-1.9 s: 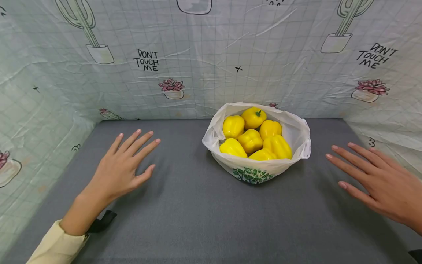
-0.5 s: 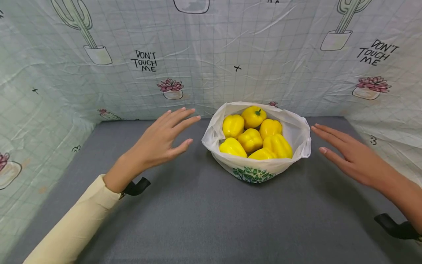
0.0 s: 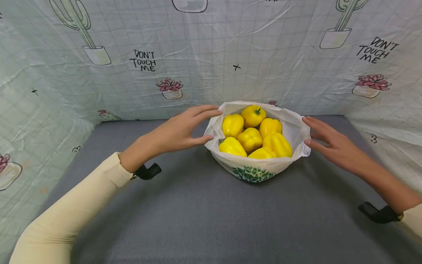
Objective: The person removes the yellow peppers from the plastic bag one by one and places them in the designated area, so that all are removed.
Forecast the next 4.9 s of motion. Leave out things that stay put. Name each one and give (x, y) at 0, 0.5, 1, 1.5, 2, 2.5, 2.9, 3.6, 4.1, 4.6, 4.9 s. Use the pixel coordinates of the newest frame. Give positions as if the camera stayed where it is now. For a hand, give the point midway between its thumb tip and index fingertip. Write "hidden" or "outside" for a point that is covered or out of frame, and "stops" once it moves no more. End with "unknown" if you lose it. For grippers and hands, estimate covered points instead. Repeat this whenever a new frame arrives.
yellow bell pepper: (233, 148) (233, 148) (233, 148) (233, 148) (232, 148) (227, 151) (230, 142) (239, 127) (242, 129) (242, 124) (241, 119)
left hand: (216, 126) (229, 126) (238, 129) (238, 136) (231, 146) (229, 151) (233, 145) (241, 130) (246, 127) (245, 116) (242, 109)
right hand: (304, 131) (297, 136) (297, 145) (296, 146) (295, 146) (295, 145) (295, 145) (295, 145) (295, 146) (295, 144) (297, 143)

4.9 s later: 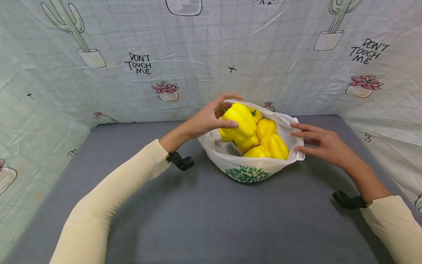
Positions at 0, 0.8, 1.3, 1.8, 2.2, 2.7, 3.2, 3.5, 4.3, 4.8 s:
yellow bell pepper: (238, 122) (219, 128) (208, 135) (196, 134) (187, 133) (175, 134) (168, 134) (161, 133) (148, 132) (138, 129)
left hand: (239, 111) (219, 112) (210, 125) (197, 129) (190, 134) (177, 135) (170, 134) (162, 134) (148, 131) (138, 128)

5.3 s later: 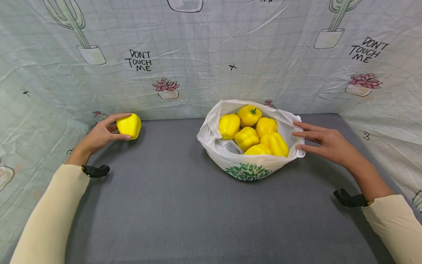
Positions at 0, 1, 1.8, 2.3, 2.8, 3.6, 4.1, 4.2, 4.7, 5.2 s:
left hand: (129, 125) (131, 124) (126, 117) (150, 118) (178, 125) (203, 135) (228, 136) (234, 136) (252, 141) (259, 152)

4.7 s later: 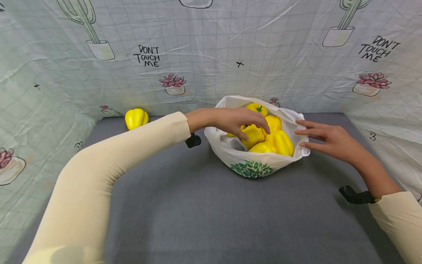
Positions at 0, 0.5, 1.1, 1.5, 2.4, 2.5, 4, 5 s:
yellow bell pepper: (262, 149) (262, 149) (266, 151) (261, 144) (258, 124) (256, 124) (228, 118) (201, 119)
left hand: (258, 138) (264, 149) (271, 157) (267, 143) (258, 125) (259, 127) (226, 113) (198, 115)

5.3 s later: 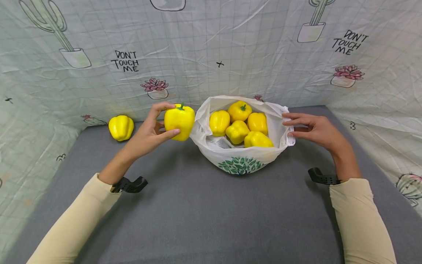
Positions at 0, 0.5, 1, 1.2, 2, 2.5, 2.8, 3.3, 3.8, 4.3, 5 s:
yellow bell pepper: (179, 122) (170, 125) (163, 127) (161, 126) (153, 127) (148, 126) (145, 125) stops
left hand: (175, 118) (166, 121) (160, 123) (159, 122) (153, 127) (148, 126) (145, 125) stops

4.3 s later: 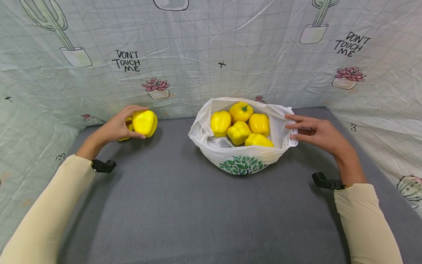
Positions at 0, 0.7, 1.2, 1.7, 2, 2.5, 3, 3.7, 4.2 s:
left hand: (144, 124) (144, 123) (144, 121) (144, 122) (144, 124) (142, 127) (140, 128) (159, 116) (177, 117)

